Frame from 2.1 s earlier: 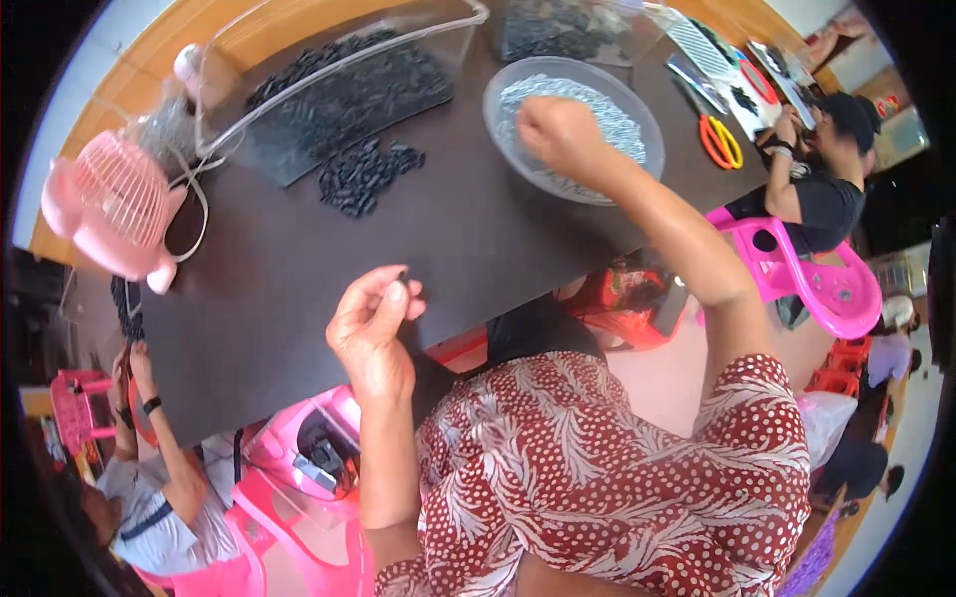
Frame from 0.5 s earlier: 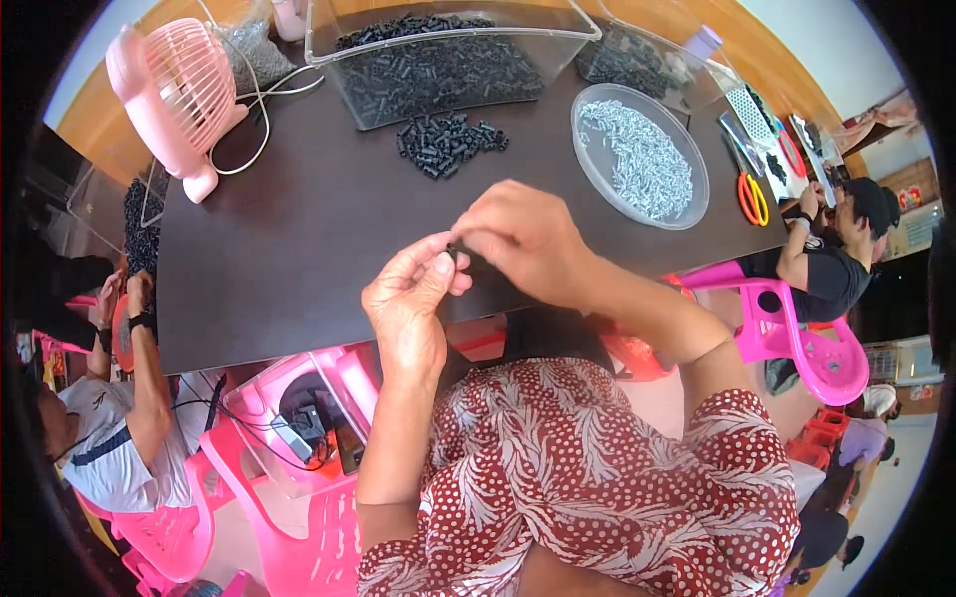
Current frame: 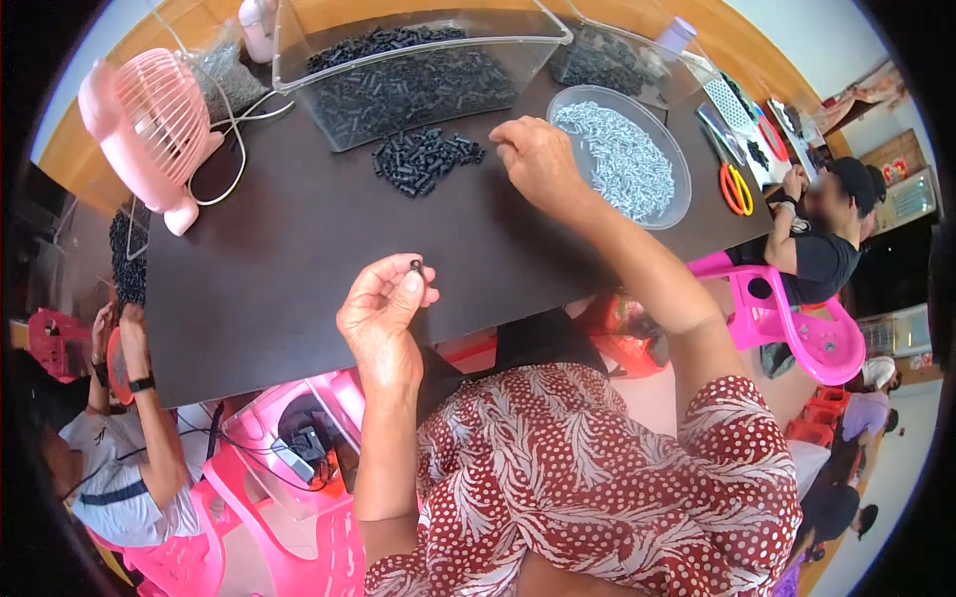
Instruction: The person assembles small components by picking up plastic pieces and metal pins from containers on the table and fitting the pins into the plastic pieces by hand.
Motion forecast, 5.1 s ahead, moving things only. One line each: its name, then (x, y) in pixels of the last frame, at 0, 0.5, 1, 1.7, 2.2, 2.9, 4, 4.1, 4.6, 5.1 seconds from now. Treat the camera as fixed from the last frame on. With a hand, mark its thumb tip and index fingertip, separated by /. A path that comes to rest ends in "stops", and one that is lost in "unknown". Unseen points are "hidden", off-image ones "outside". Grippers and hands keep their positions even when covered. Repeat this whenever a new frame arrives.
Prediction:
black plastic sleeve: (417, 267) (414, 269) (416, 268) (418, 270) (416, 265) (426, 272) (443, 278) stops
left hand: (418, 271)/(412, 259) (414, 274)/(409, 259) (416, 273)/(413, 259) (415, 275)/(412, 259) (415, 270)/(413, 255) (424, 276)/(416, 259) (433, 273)/(436, 265) stops
right hand: (502, 143)/(499, 138) (492, 133)/(491, 132) (493, 153)/(489, 141) (478, 180)/(477, 177) (453, 228)/(448, 218) (436, 250)/(428, 243) (454, 255)/(449, 255) (452, 261)/(442, 258) stops

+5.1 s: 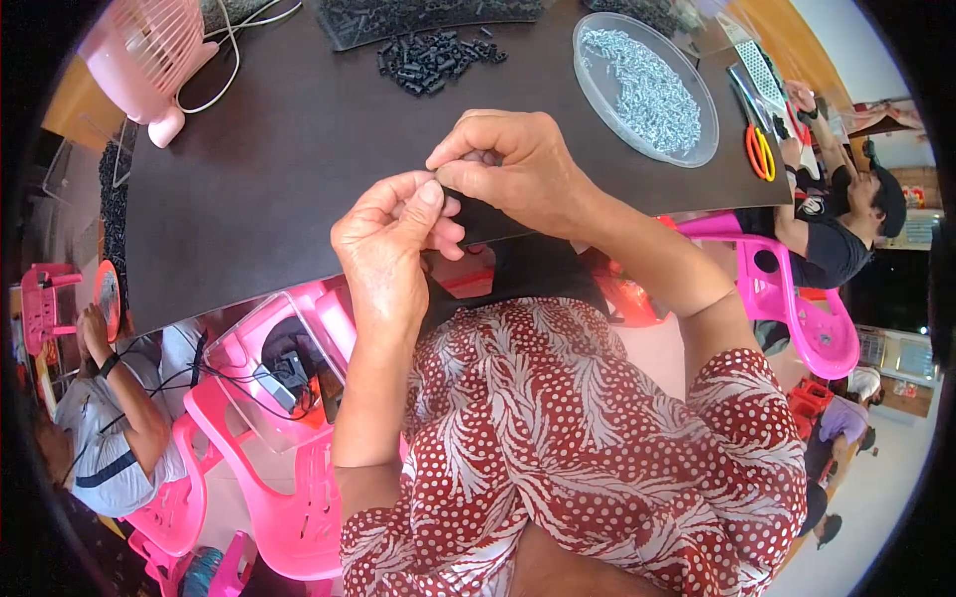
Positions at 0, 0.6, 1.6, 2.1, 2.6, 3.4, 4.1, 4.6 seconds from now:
black plastic sleeve: (440, 189) (443, 189) (445, 201) (441, 201) (440, 196) (434, 206) (439, 215) (443, 212)
black plastic plunger: (435, 172) (437, 170) (442, 184) (437, 186) (435, 178) (430, 190) (435, 202) hidden
left hand: (432, 181)/(439, 179) (426, 178)/(432, 177) (430, 193)/(440, 184) (428, 198)/(426, 184) (433, 196)/(434, 176) (426, 201)/(420, 182) (426, 204)/(420, 176) (427, 202)/(440, 200)
right hand: (447, 174)/(439, 167) (438, 211)/(432, 150) (443, 223)/(435, 168) (443, 221)/(436, 161) (451, 190)/(436, 167) (449, 232)/(445, 191) (444, 230)/(438, 192) (447, 220)/(442, 189)

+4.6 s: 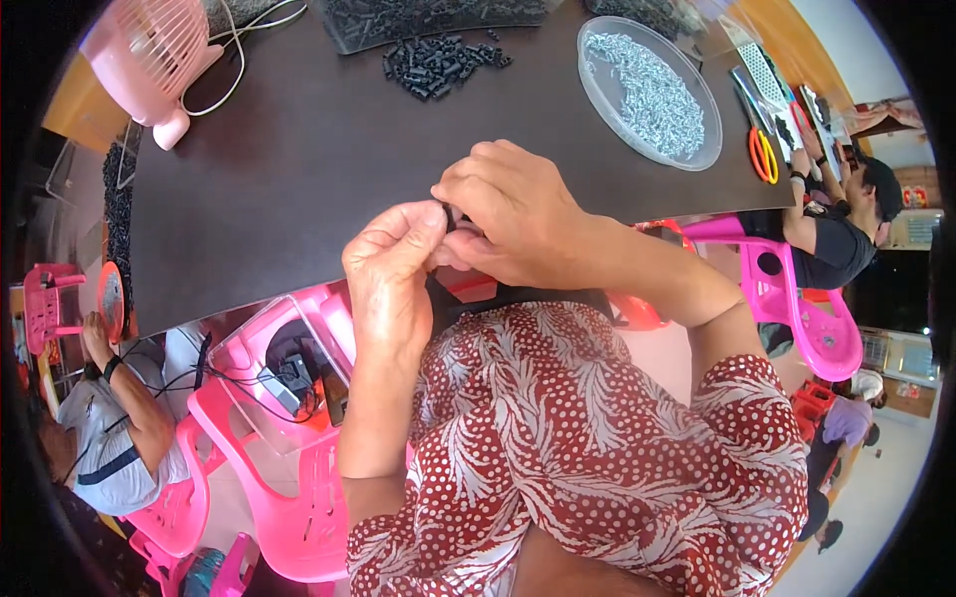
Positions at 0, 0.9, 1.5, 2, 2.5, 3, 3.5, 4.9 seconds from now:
black plastic sleeve: hidden hidden hidden hidden hidden hidden (475, 128) (468, 174)
left hand: (433, 209)/(447, 208) (433, 221)/(447, 211) (432, 202)/(451, 200) (421, 187)/(422, 171) (431, 182)/(430, 170) (437, 178)/(441, 165) (441, 165)/(439, 150) (460, 172)/(465, 170)
right hand: (454, 228)/(448, 197) (456, 230)/(448, 198) (466, 220)/(456, 187) outside outside (504, 74)/(504, 63) (488, 132)/(486, 117) (599, 86)/(598, 77)

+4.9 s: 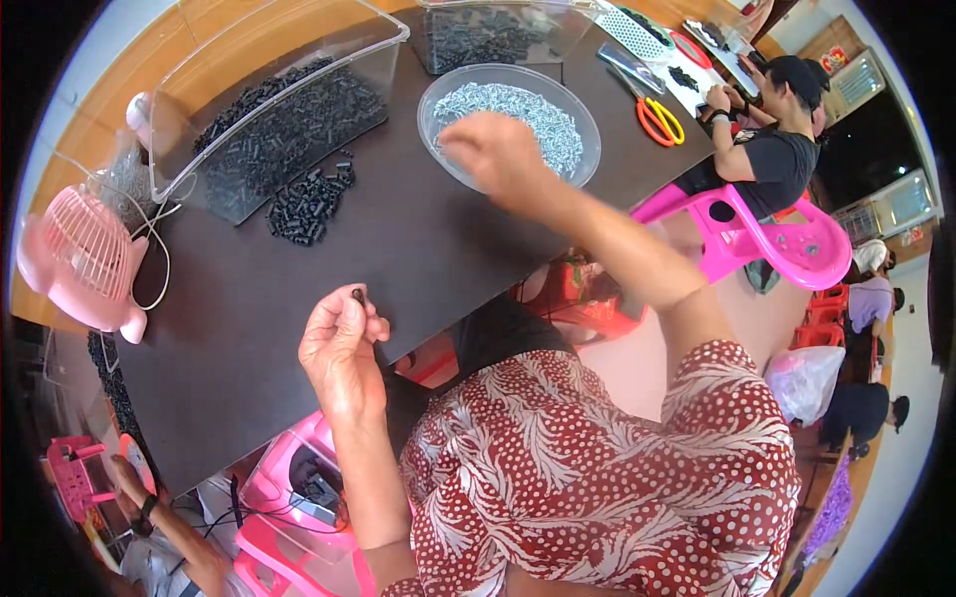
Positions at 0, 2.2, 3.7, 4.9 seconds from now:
black plastic sleeve: (358, 297) (340, 308) (341, 311) (351, 328)
left hand: (350, 299)/(356, 293) (335, 315)/(336, 301) (338, 317)/(336, 304) (332, 321)/(341, 318)
right hand: (447, 156)/(445, 147) (368, 184)/(361, 176) (338, 294)/(335, 290) (348, 309)/(343, 300)

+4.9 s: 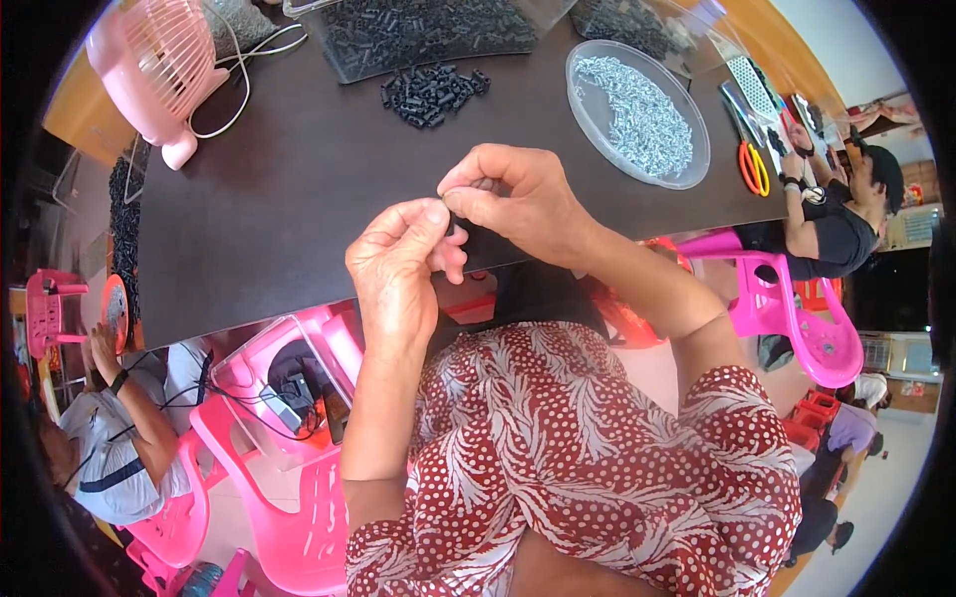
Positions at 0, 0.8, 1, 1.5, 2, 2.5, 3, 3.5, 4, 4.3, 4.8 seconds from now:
black plastic sleeve: (450, 221) (448, 222) (449, 229) (454, 236) (446, 246) (455, 246) (455, 252) (458, 260) (534, 144) outside hidden
black plastic plunger: (444, 199) (441, 206) (445, 214) (451, 224) (445, 230) (451, 230) hidden hidden hidden hidden hidden
left hand: (434, 206)/(441, 208) (432, 211)/(440, 215) (434, 213)/(441, 217) (432, 232)/(446, 226) (435, 230)/(441, 231) (437, 233)/(449, 234) (439, 248)/(454, 244) (447, 260)/(452, 249) (437, 223)/(448, 209) (432, 209)/(432, 187) (435, 171)/(434, 155)
right hand: (454, 202)/(450, 191) (448, 245)/(445, 196) (448, 243)/(444, 202) (456, 244)/(452, 211) (453, 267)/(451, 223) (461, 255)/(456, 221) (462, 258)/(457, 230) (464, 258)/(458, 238) (532, 161)/(543, 123) outside outside

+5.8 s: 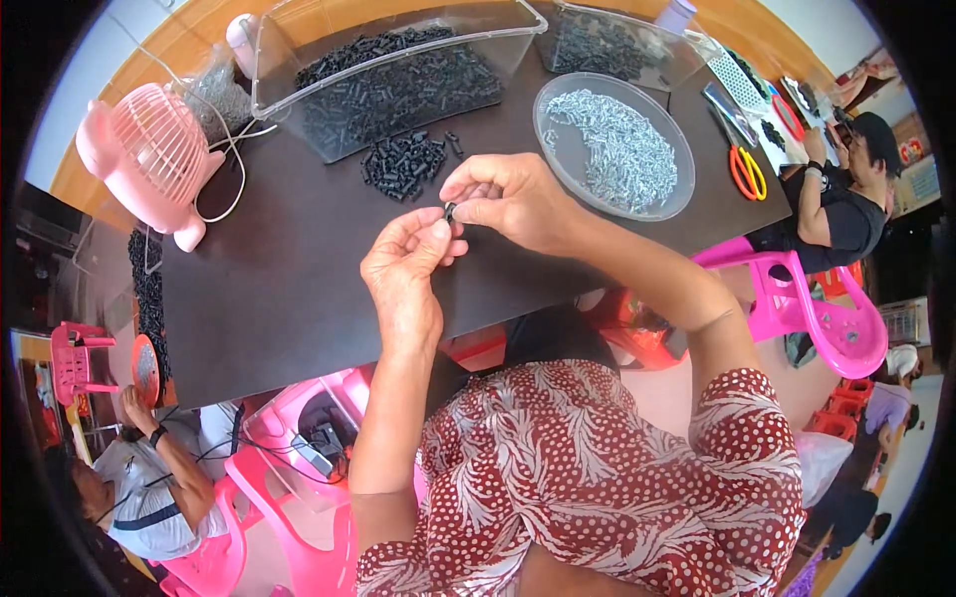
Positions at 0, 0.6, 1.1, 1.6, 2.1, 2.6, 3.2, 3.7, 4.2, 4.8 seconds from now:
black plastic sleeve: (450, 212) (450, 243) (451, 244) (451, 247) (448, 254) (440, 260) (429, 255) (425, 257) (410, 254) (412, 257)
black plastic plunger: hidden hidden hidden hidden hidden hidden hidden (437, 175) (422, 248) (423, 255)
left hand: (442, 221)/(441, 213) (448, 249)/(443, 237) (449, 249)/(445, 237) (448, 252)/(445, 241) (444, 262)/(440, 246) (434, 261)/(433, 248) (425, 261)/(424, 250) (422, 263)/(422, 250) (406, 260)/(409, 247) (406, 263)/(409, 251)
right hand: (460, 214)/(452, 198) (571, 140)/(563, 132) (560, 136)/(556, 134) (569, 145)/(568, 139) (468, 238)/(455, 231) (455, 258)/(443, 252) (460, 187)/(452, 173) (443, 181)/(447, 172) (432, 246)/(423, 237) (437, 256)/(426, 247)

